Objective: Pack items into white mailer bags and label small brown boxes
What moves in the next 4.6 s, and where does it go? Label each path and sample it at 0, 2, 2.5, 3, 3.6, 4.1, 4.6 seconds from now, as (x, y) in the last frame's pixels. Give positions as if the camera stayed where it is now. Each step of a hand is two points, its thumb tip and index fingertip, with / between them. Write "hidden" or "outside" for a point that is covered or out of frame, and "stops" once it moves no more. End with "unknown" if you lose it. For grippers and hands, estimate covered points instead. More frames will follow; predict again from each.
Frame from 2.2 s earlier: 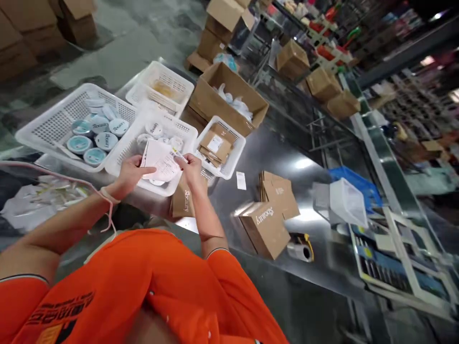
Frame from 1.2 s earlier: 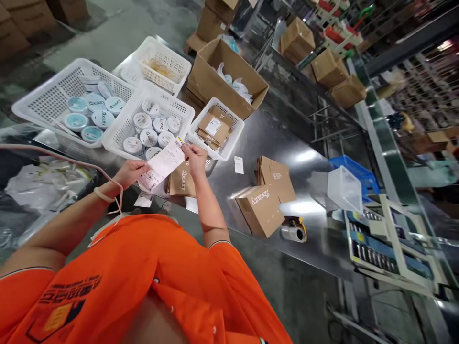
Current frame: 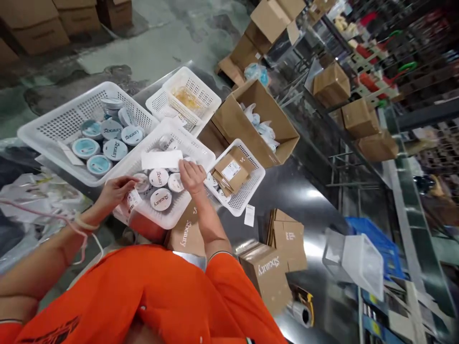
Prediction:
strip of shipping labels: (159, 161) (182, 258) (166, 258) (152, 258) (160, 246) (160, 249) (159, 254)
small flat brown box: (188, 232) (188, 232) (188, 232) (188, 232) (188, 232) (197, 229) (167, 193)
white shipping label: hidden hidden (195, 234) (188, 230) (191, 228) (194, 239) (166, 198)
left hand: (142, 184)/(137, 182) (170, 277)/(162, 270) unknown
right hand: (176, 163)/(179, 166) (203, 244)/(202, 248) (185, 240)/(183, 233) (179, 240)/(176, 234) (176, 223)/(185, 213) (205, 236)/(209, 228) unknown

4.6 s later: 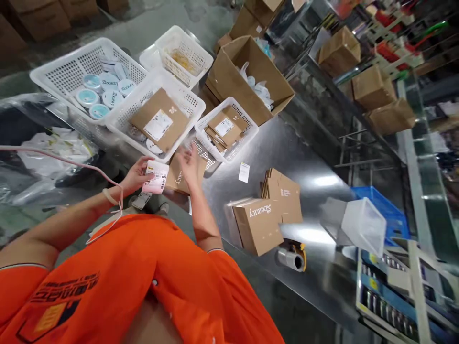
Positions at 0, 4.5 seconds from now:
left hand: (157, 177)/(154, 160) outside

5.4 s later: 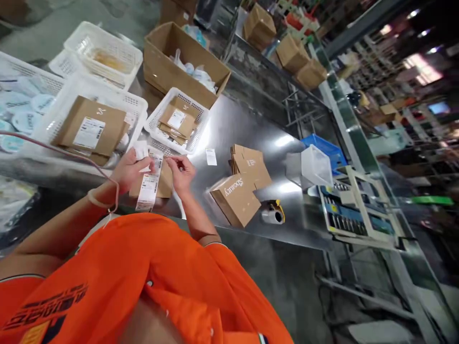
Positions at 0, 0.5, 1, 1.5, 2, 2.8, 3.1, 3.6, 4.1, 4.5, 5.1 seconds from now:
small pinkish label piece: (141, 151) (181, 150) (196, 167) (215, 179) (219, 185) (203, 167) (170, 161) (148, 164) (145, 157) (151, 152) (162, 151)
left hand: (157, 162)/(145, 157) (193, 171)/(182, 152) (202, 194)/(198, 170) (222, 200)/(217, 183) (228, 206)/(223, 188) (207, 183)/(203, 170) (177, 163)/(171, 165) (151, 159)/(149, 158) (150, 155)/(148, 159) (152, 157)/(153, 165) (154, 155)/(148, 155)
right hand: (164, 157)/(166, 158) (187, 163)/(186, 166) (198, 182)/(195, 185) (213, 190)/(209, 193) (214, 194)/(212, 196) (210, 178)/(206, 181) (185, 162)/(184, 167) (155, 148)/(160, 154) (148, 153)/(151, 156) (155, 148)/(160, 158) (165, 143)/(171, 155)

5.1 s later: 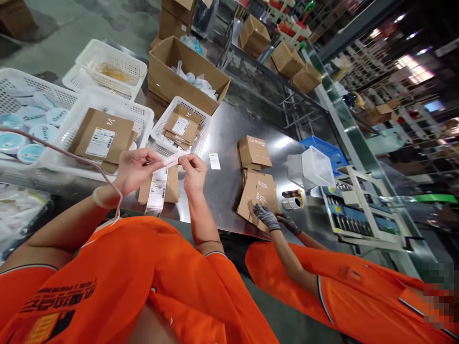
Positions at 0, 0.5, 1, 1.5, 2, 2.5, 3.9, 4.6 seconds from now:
small pinkish label piece: (172, 160) (170, 163) (170, 168) (173, 165) (175, 167) (171, 171) (161, 163) (145, 164)
left hand: (165, 163)/(159, 164) (166, 165)/(159, 166) (167, 169)/(161, 173) (171, 167)/(165, 167) (169, 166)/(166, 174) (168, 166)/(171, 171) (158, 165)/(153, 167) (151, 166)/(141, 170)
right hand: (176, 152)/(180, 162) (185, 148)/(184, 156) (180, 149)/(181, 160) (169, 157)/(173, 167) (172, 153)/(178, 170) (172, 159)/(175, 172) (169, 154)/(171, 165) (148, 165)/(147, 164)

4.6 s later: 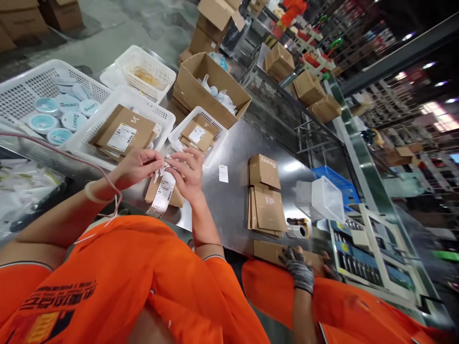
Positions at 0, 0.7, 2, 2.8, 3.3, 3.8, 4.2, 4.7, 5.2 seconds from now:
small pinkish label piece: (165, 164) (112, 144) (131, 149) (123, 149) (142, 148) (142, 152) (131, 156) (131, 156) (143, 159)
left hand: (171, 168)/(160, 169) (105, 139)/(98, 148) (105, 141)/(100, 150) (109, 147)/(103, 152) outside (30, 170)/(6, 175) (123, 158)/(120, 155) (118, 152)/(112, 156) (33, 177)/(16, 180)
right hand: (167, 166)/(165, 165) (145, 149)/(152, 152) (139, 144)/(149, 152) (133, 149)/(140, 156) (148, 145)/(156, 154) (140, 147)/(148, 155) (132, 154)/(141, 158) (138, 152)/(145, 158) (144, 160)/(146, 162)

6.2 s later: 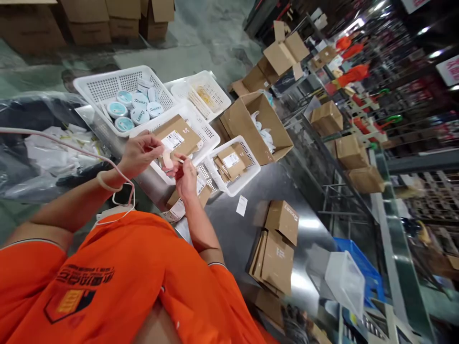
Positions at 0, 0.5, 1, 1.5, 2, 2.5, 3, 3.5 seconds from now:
small pinkish label piece: (168, 160) (169, 165) (177, 175) (199, 175) (213, 181) (217, 184) stops
left hand: (167, 149)/(162, 150) (123, 131)/(122, 134) (112, 145)/(107, 146) (202, 176)/(195, 173) (212, 180)/(205, 176) (216, 188)/(209, 184) (214, 191)/(209, 188) (212, 198)/(212, 188)
right hand: (183, 155)/(173, 156) (169, 166)/(174, 170) (180, 167)/(183, 169) (198, 176)/(203, 181) (208, 184)/(222, 178) (207, 189)/(222, 179) (209, 184)/(221, 179) (207, 188)/(220, 180)

